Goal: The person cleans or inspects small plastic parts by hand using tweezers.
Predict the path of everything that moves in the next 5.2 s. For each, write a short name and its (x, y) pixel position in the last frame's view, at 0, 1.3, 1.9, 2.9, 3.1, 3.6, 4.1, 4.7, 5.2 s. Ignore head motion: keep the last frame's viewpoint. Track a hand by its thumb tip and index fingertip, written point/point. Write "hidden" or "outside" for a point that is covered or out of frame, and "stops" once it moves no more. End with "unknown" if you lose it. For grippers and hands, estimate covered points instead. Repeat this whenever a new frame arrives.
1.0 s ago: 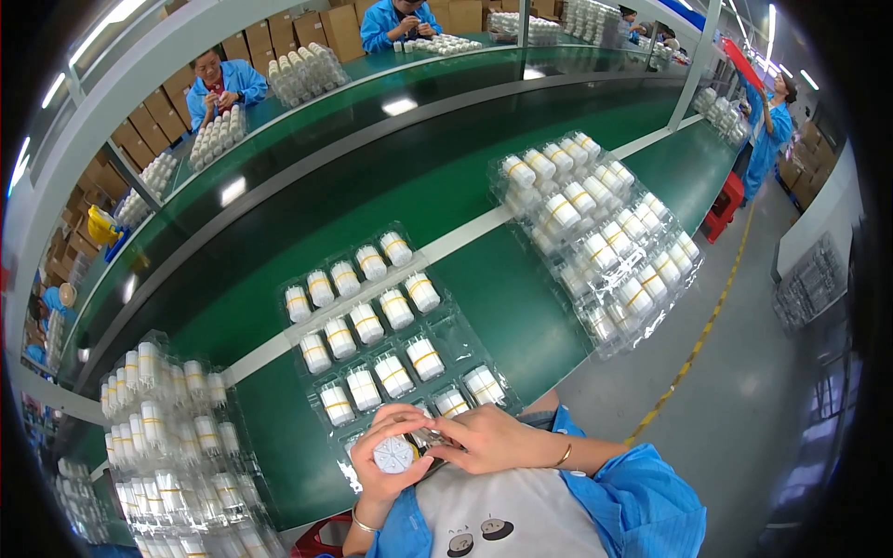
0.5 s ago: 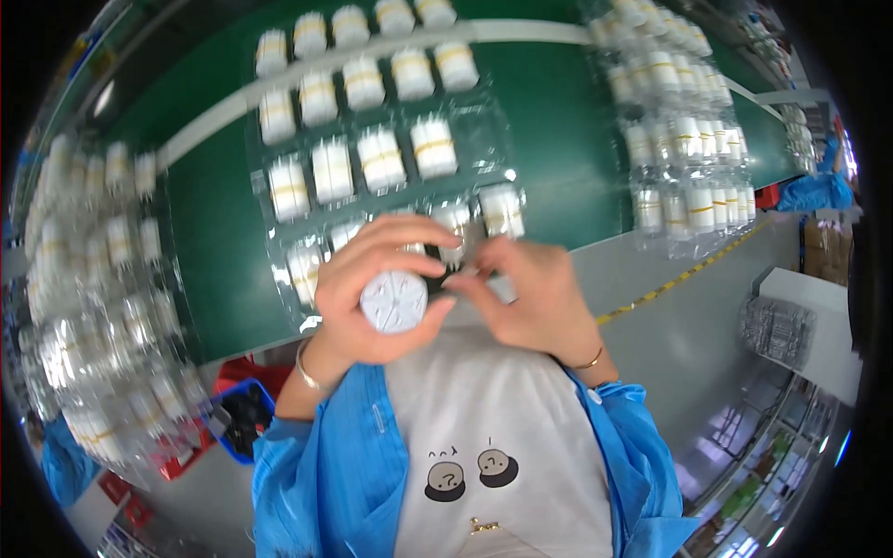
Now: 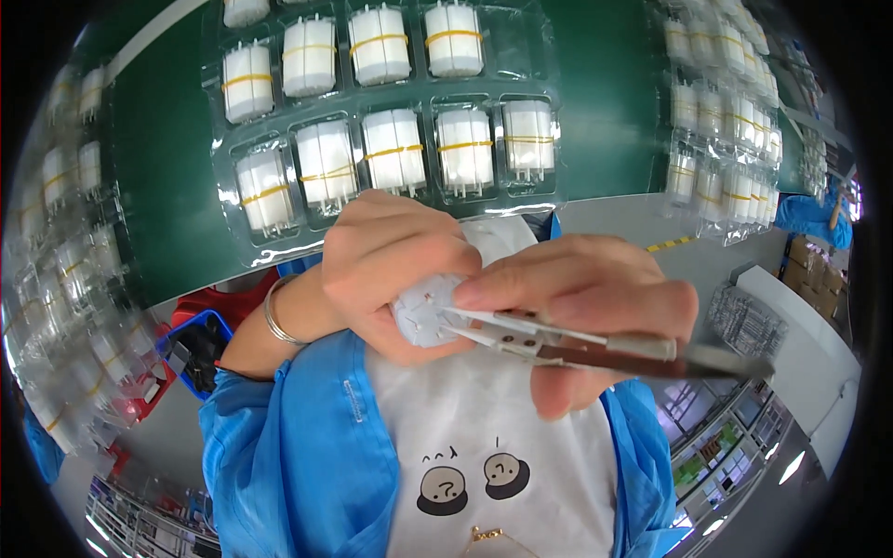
white cylindrical plastic part bundle: (430, 308) (459, 302) (458, 287) (464, 258) (455, 259) (468, 266) (461, 276) (459, 266) (464, 290)
metal tweezers with white tips: (593, 349) (611, 359) (597, 325) (593, 324) (611, 285) (618, 313) (604, 317) (605, 315) (612, 326)
left hand: (475, 302)/(468, 260) (497, 307)/(486, 266) (502, 267)/(485, 233) (469, 267)/(474, 226) (481, 264)/(478, 217) (500, 300)/(485, 214) (499, 275)/(488, 228) (496, 294)/(472, 224) (497, 300)/(496, 255)
right hand: (531, 427)/(570, 308) (570, 442)/(603, 317) (595, 421)/(592, 293) (491, 341)/(536, 261) (626, 368)/(595, 246) (606, 425)/(594, 286) (592, 414)/(596, 287) (544, 372)/(560, 282) (574, 411)/(581, 288)

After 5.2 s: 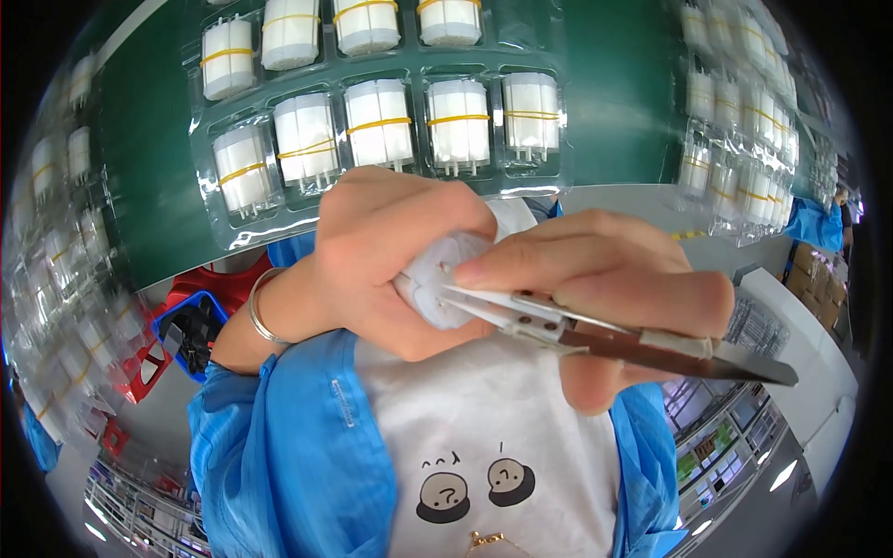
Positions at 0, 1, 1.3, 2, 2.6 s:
white cylindrical plastic part bundle: (445, 280) (454, 284) (451, 307) (458, 307) (452, 275)
metal tweezers with white tips: (611, 339) (556, 401) (617, 336) (621, 245) (622, 317)
left hand: (484, 291)/(481, 242) (472, 306)/(482, 272) (484, 315)/(488, 277) (492, 306)/(485, 261) (474, 313)/(481, 216)
right hand: (557, 437)/(576, 288) (459, 378)/(527, 302) (560, 411)/(584, 290) (625, 318)/(582, 237) (562, 415)/(570, 287)

